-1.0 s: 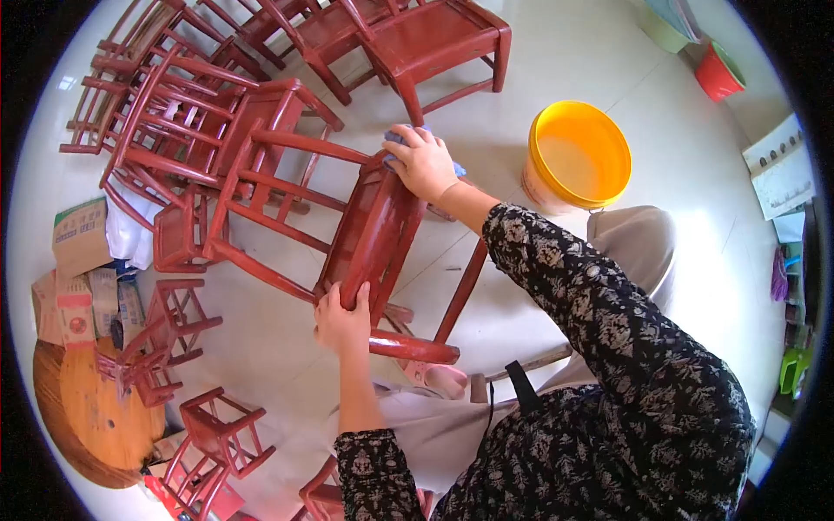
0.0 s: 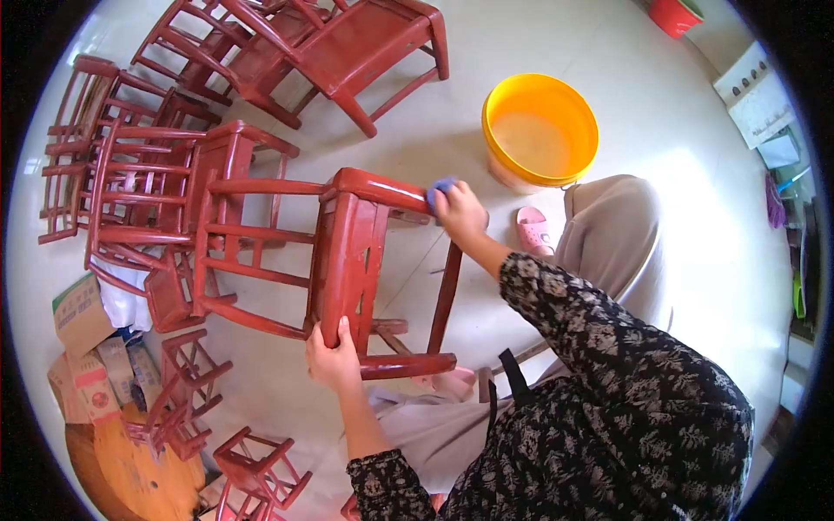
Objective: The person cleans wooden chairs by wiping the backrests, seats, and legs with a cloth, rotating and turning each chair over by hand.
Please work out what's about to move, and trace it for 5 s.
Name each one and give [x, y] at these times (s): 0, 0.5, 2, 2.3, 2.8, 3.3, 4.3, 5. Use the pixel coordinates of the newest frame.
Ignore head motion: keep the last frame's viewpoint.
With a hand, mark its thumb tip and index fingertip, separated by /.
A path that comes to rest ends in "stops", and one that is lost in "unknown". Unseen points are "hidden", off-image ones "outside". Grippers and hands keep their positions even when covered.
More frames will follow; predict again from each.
red wooden chair: [344, 267] [340, 272] [345, 264] [349, 281] [336, 294] [344, 297] [348, 331] [343, 329]
blue cleaning cloth: [442, 194] [384, 180] [373, 192] [383, 231] [412, 312] [361, 308] [405, 197] [457, 176]
left hand: [343, 320]/[322, 321] [343, 322]/[322, 325] [293, 178]/[302, 186] [287, 201]/[288, 209] [270, 260]/[273, 270] [272, 292]/[287, 288] [289, 331]/[302, 343] [287, 336]/[298, 347]
right hand: [438, 194]/[441, 191] [380, 173]/[386, 166] [364, 220]/[376, 190] [377, 262]/[374, 222] [416, 323]/[388, 299] [366, 317]/[345, 309] [394, 186]/[398, 185] [447, 161]/[457, 171]

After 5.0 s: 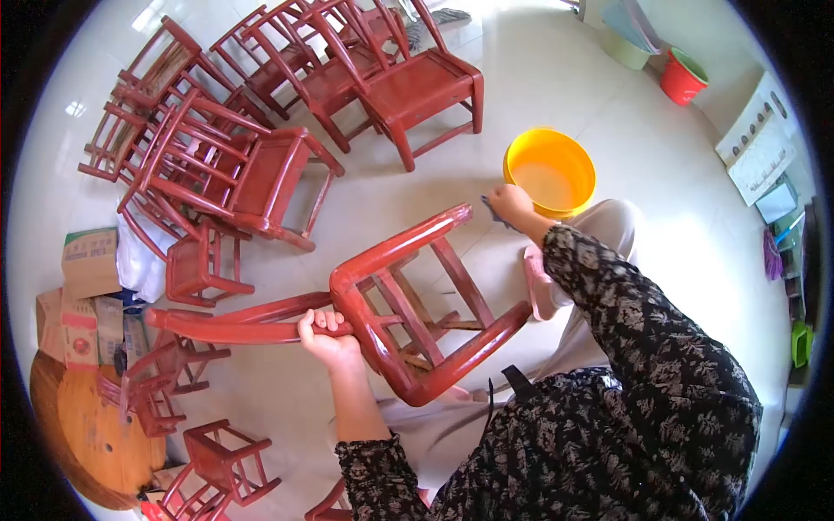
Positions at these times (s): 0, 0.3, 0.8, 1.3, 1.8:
blue cleaning cloth: [495, 208] [484, 216] [446, 263] [423, 245] [451, 232]
right hand: [488, 192]/[496, 205] [479, 191]/[481, 201] [452, 297]/[447, 262] [437, 266]/[428, 257] [456, 202]/[446, 212]

